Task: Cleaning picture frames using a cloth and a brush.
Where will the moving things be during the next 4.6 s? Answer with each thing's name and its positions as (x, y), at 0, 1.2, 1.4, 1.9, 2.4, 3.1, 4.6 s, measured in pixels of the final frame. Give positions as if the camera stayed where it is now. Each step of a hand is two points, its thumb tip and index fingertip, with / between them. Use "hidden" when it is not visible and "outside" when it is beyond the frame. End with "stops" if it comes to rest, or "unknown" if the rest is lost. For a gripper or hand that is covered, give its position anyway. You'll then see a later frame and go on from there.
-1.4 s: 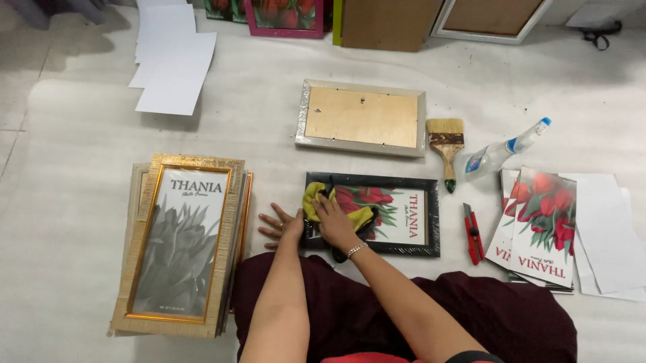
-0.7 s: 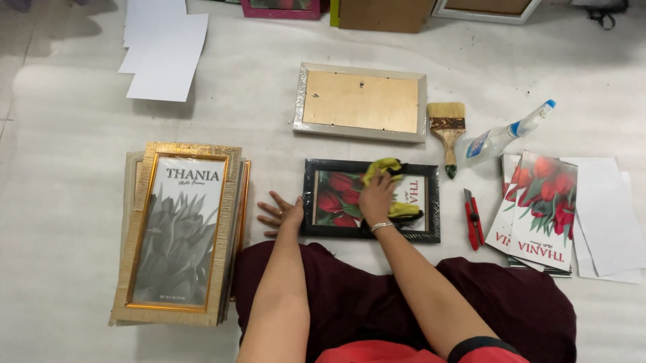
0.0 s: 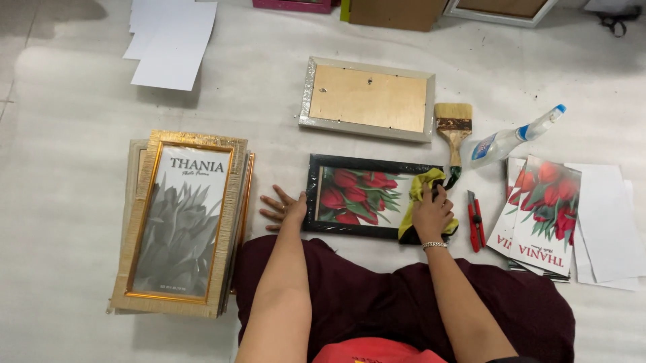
yellow cloth with black trim: (424, 202) (371, 216) (380, 182) (398, 220) (406, 209) (414, 199) (350, 204)
right hand: (420, 204)/(425, 186) (357, 221)/(344, 207) (372, 179)/(367, 158) (388, 226)/(376, 207) (404, 218)/(398, 192) (413, 209)/(410, 183) (339, 220)/(320, 211)

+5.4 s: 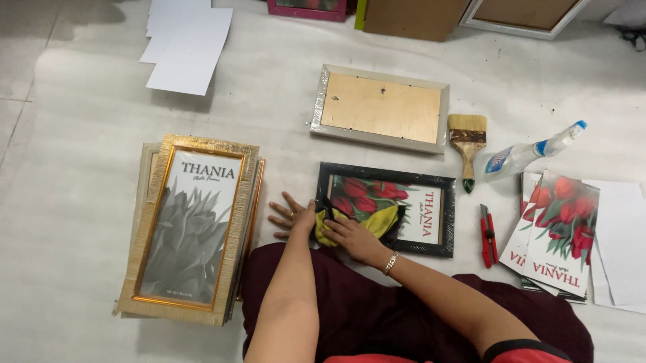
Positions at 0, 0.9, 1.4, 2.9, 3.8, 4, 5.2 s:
yellow cloth with black trim: (353, 225) (383, 225) (404, 205) (400, 236) (346, 213) (395, 219) (441, 220)
left hand: (310, 200)/(282, 194) (310, 199)/(281, 194) (310, 199)/(281, 194) (395, 244)/(399, 225) (345, 233)/(351, 214) (398, 229)/(402, 220) (433, 240)/(449, 228)
right hand: (336, 237)/(322, 229) (365, 238)/(350, 230) (389, 213)/(375, 193) (390, 259)/(394, 235) (453, 233)/(448, 227) (455, 232)/(449, 225) (453, 228)/(460, 222)

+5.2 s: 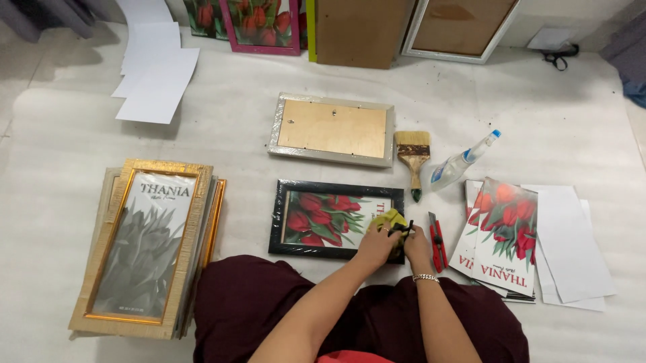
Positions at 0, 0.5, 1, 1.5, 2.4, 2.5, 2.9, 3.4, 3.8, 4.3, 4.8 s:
yellow cloth with black trim: (391, 226) (288, 213) (389, 221) (293, 199) (315, 196) (290, 191) (367, 199) (327, 191) (316, 187) (369, 200) (307, 200)
left hand: (385, 245)/(399, 232) (283, 233)/(293, 216) (392, 238)/(401, 229) (290, 218)/(298, 201) (317, 209)/(320, 199) (292, 206)/(294, 191) (374, 227)/(375, 201) (327, 207)/(333, 194) (322, 202)/(322, 183) (371, 215)/(376, 205) (312, 219)/(311, 198)

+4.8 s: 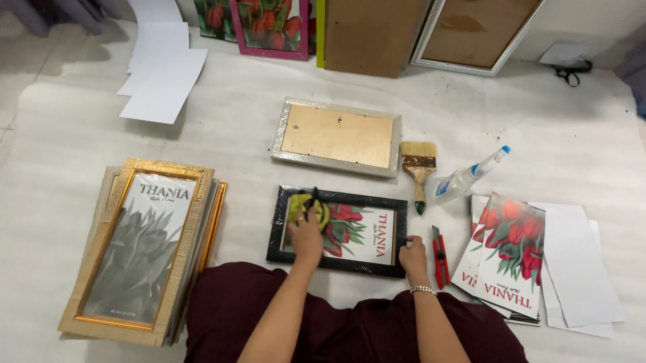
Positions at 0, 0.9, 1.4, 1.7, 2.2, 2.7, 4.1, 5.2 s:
yellow cloth with black trim: (308, 210) (289, 224) (387, 245) (301, 236) (365, 241) (316, 218) (335, 206) (367, 217)
left hand: (312, 229)/(312, 208) (291, 240)/(294, 224) (393, 258)/(393, 253) (305, 246)/(309, 238) (372, 251)/(376, 243) (317, 231)/(325, 221) (338, 224)/(342, 206) (370, 232)/(377, 220)

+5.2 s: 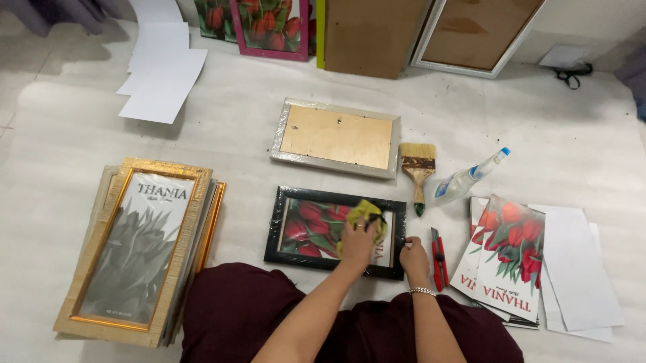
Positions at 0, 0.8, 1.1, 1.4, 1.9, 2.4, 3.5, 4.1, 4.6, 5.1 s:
yellow cloth with black trim: (365, 221) (300, 196) (384, 212) (367, 213) (303, 210) (359, 232) (387, 213) (372, 250) (359, 215) (346, 210)
left hand: (367, 236)/(375, 223) (307, 214)/(305, 193) (387, 228)/(393, 212) (365, 227)/(374, 215) (309, 231)/(309, 213) (355, 247)/(362, 239) (387, 218)/(392, 212) (366, 261)/(376, 255) (352, 229)/(362, 219) (340, 226)/(352, 211)

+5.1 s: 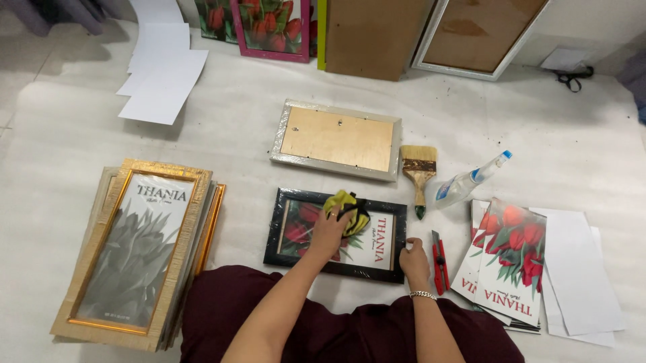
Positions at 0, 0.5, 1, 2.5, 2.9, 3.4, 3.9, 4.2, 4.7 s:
yellow cloth with black trim: (345, 212) (328, 240) (316, 198) (315, 238) (329, 200) (352, 224) (362, 237) (373, 238) (388, 215)
left hand: (338, 228)/(351, 213) (316, 257)/(329, 245) (310, 212)/(318, 197) (303, 257)/(320, 242) (328, 219)/(335, 198) (343, 239)/(358, 227) (352, 253)/(368, 241) (362, 253)/(377, 241) (383, 232)/(397, 219)

